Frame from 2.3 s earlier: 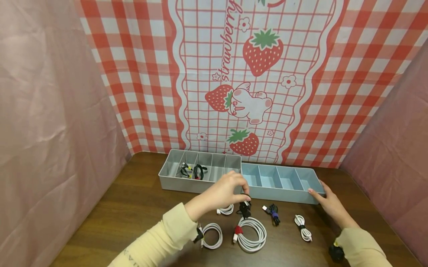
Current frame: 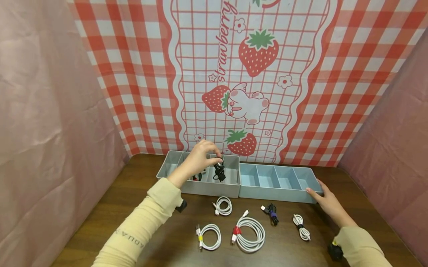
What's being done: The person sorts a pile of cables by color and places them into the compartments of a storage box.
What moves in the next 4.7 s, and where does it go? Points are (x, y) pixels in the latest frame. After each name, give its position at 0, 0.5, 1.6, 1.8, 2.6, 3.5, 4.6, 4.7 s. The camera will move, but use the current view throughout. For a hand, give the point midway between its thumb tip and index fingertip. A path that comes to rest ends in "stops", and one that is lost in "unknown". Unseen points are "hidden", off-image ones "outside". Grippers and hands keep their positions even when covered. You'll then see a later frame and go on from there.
left hand: (225, 160) (223, 162) (222, 163) (221, 165) (221, 174) (221, 173) (230, 174) (232, 175)

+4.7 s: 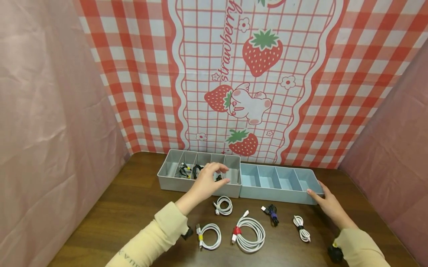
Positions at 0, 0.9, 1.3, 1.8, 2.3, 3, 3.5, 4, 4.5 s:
left hand: (233, 175) (256, 190) (263, 197) (270, 203) (272, 204) (275, 206) (277, 210) (276, 215) (274, 215)

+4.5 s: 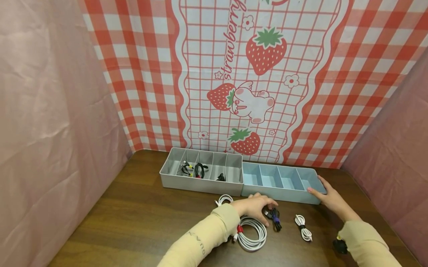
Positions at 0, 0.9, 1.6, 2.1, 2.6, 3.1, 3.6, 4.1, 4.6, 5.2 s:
black cable with purple strap: (274, 218) (275, 224) (274, 221) (270, 218) (267, 214) (264, 210) (259, 201) (252, 191) (246, 183) (238, 171)
left hand: (276, 214) (273, 219) (272, 216) (268, 213) (265, 210) (262, 206) (256, 198) (250, 189) (244, 181) (235, 170)

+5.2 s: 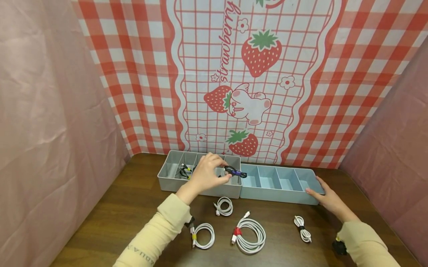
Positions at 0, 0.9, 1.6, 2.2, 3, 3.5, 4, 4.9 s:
black cable with purple strap: (235, 172) (226, 164) (227, 168) (229, 172) (232, 175) (231, 177) (227, 177) (227, 178)
left hand: (233, 171) (225, 164) (227, 167) (229, 170) (234, 172) (234, 174) (233, 175) (229, 169)

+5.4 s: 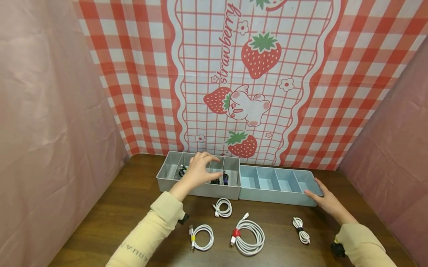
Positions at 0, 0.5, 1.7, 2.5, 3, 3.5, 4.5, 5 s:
left hand: (225, 167) (216, 162) (187, 162) (173, 168) stops
right hand: (314, 184) (314, 185) (314, 185) (314, 184) (314, 184) (314, 184) (318, 186) (326, 189)

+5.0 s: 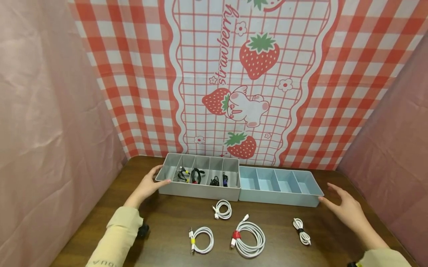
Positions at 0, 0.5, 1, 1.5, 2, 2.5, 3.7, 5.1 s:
right hand: (326, 189) (327, 197) (328, 206) (320, 216) (312, 224) (307, 234) (310, 236) (313, 224)

